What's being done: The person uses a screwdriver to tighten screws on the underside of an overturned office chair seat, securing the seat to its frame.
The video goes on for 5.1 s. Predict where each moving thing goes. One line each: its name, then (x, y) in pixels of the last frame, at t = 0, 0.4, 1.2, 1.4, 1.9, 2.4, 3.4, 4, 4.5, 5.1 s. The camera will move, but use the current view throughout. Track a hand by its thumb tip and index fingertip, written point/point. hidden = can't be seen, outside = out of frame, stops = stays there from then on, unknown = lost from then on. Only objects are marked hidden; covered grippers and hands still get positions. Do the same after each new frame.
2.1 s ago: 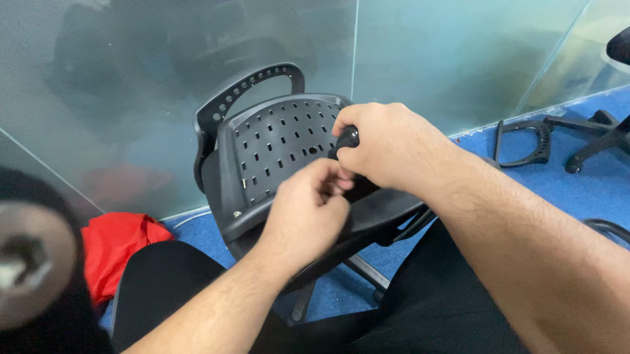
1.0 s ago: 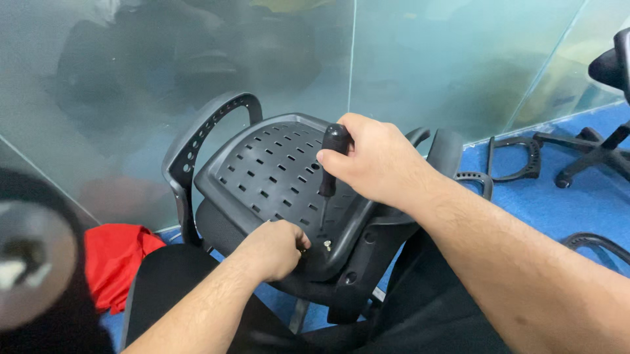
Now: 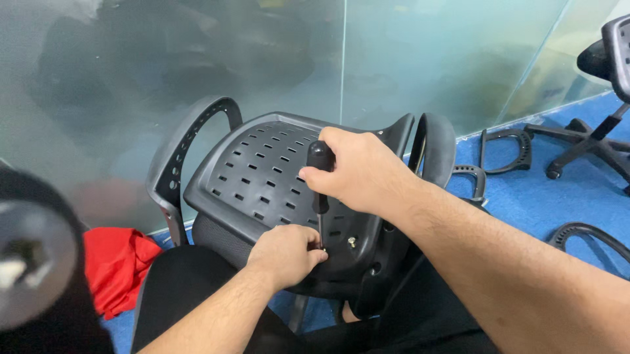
black-handled screwdriver: (320, 195) (308, 198) (299, 199) (300, 196) (301, 198) (300, 199) (298, 199) (299, 200) (306, 207) (308, 204)
left hand: (324, 256)/(317, 253) (325, 250)/(323, 235) (310, 209)/(312, 196) (306, 199)/(311, 193) (315, 203)/(308, 182) (302, 197)/(304, 183) (295, 199)/(306, 194) (305, 199)/(297, 190) (297, 194)/(288, 173) (304, 188)/(286, 166)
right hand: (307, 175)/(324, 160) (281, 182)/(306, 172) (295, 172)/(279, 148) (288, 172)/(301, 150) (283, 172)/(281, 149) (290, 167)/(278, 152) (288, 161)/(291, 145) (287, 164)/(276, 146) (287, 187)/(301, 165) (290, 178)/(312, 163)

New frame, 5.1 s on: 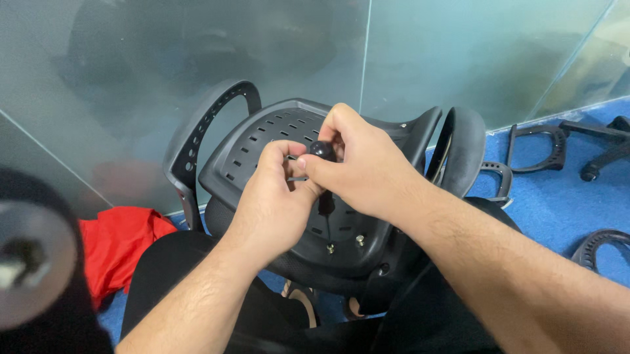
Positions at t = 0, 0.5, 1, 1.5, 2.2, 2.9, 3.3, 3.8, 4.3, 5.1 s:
left hand: (321, 177)/(303, 153) (335, 200)/(309, 179) (328, 210)/(312, 162) (322, 203)/(311, 158) (331, 207)/(308, 178) (326, 202)/(317, 177) (333, 207)/(316, 177) (323, 202)/(312, 175) (322, 196)/(307, 170) (324, 199)/(308, 167)
right hand: (307, 166)/(331, 151) (309, 173)/(334, 169) (318, 189)/(309, 169) (310, 190)/(296, 166) (304, 186)/(318, 167) (303, 179)/(294, 141) (308, 192)/(316, 172) (308, 187)/(322, 163) (302, 181)/(311, 156) (298, 175)/(306, 159)

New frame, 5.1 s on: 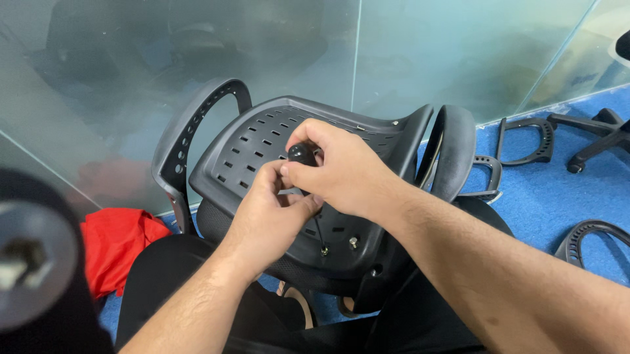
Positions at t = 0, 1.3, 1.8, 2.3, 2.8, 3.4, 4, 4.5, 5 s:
left hand: (317, 197)/(300, 166) (327, 202)/(322, 181) (317, 202)/(308, 179) (313, 200)/(311, 184) (309, 195)/(311, 184) (310, 197)/(317, 194) (312, 199)/(319, 198) (320, 205)/(313, 197) (315, 204)/(312, 196)
right hand: (290, 174)/(298, 158) (292, 175)/(312, 159) (289, 180)/(291, 158) (297, 178)/(286, 160) (288, 182)/(284, 159) (293, 180)/(278, 158) (288, 179)/(282, 156) (287, 188)/(307, 162) (293, 177)/(288, 157)

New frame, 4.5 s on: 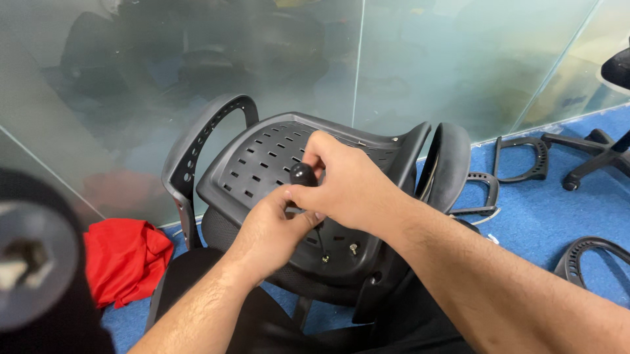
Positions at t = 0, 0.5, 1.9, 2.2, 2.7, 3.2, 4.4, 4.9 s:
left hand: (322, 212)/(316, 205) (318, 212)/(315, 204) (317, 206)/(317, 208) (317, 211)/(309, 195) (313, 217)/(309, 205) (308, 207)/(313, 195) (309, 212)/(311, 199) (317, 214)/(312, 204)
right hand: (292, 196)/(311, 172) (298, 185)/(293, 166) (299, 176)/(281, 140) (285, 187)/(299, 161) (297, 189)/(279, 166) (296, 186)/(286, 164) (286, 193)/(303, 170) (291, 199)/(287, 176)

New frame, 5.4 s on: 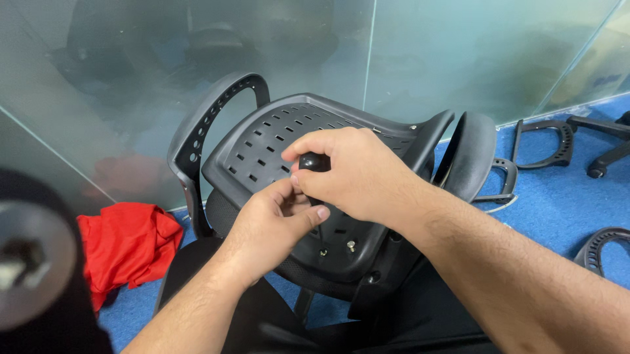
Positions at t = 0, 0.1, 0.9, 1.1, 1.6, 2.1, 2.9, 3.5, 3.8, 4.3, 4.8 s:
black-handled screwdriver: (318, 199) (317, 201) (311, 203) (309, 201) (310, 199) (312, 201) (316, 197) (318, 195) (331, 174) (345, 167) (343, 167)
left hand: (325, 210)/(323, 192) (325, 213)/(321, 195) (320, 209)/(320, 205) (321, 213)/(315, 209) (316, 208)/(316, 206) (315, 210)/(315, 209) (318, 207)/(319, 200) (315, 203)/(320, 201) (330, 188)/(337, 182) (343, 177)/(352, 173) (342, 176)/(352, 169)
right hand: (302, 178)/(292, 158) (299, 183)/(292, 176) (297, 187)/(283, 159) (296, 188)/(293, 165) (298, 185)/(294, 166) (304, 188)/(294, 165) (298, 191)/(314, 169) (307, 191)/(301, 166) (319, 162)/(323, 137) (336, 144)/(343, 122) (332, 144)/(338, 125)

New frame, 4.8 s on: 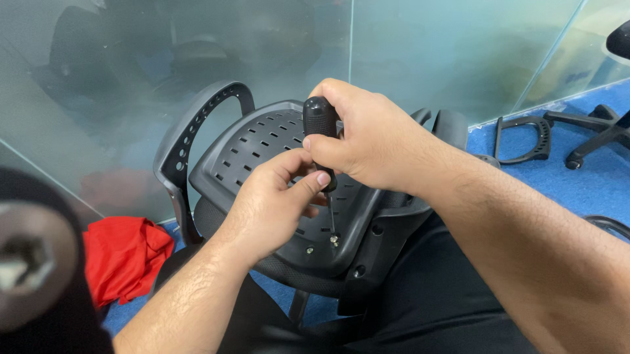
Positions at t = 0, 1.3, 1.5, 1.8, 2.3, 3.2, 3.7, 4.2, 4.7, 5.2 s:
black-handled screwdriver: (325, 165) (318, 172) (312, 175) (312, 177) (305, 176) (320, 180) (324, 181) (315, 178) stops
left hand: (325, 175)/(334, 168) (326, 186)/(333, 180) (317, 187)/(330, 183) (327, 193)/(320, 173) (315, 182)/(317, 171) (329, 186)/(335, 174) (336, 198)/(336, 189) (321, 183)/(330, 173) (320, 184)/(336, 188) (323, 185)/(330, 190)
right hand: (312, 143)/(317, 124) (296, 151)/(315, 140) (313, 138)/(285, 115) (297, 148)/(295, 119) (305, 147)/(286, 125) (298, 156)/(316, 136) (304, 151)/(290, 138) (305, 154)/(285, 124) (313, 149)/(280, 118) (304, 147)/(280, 109)

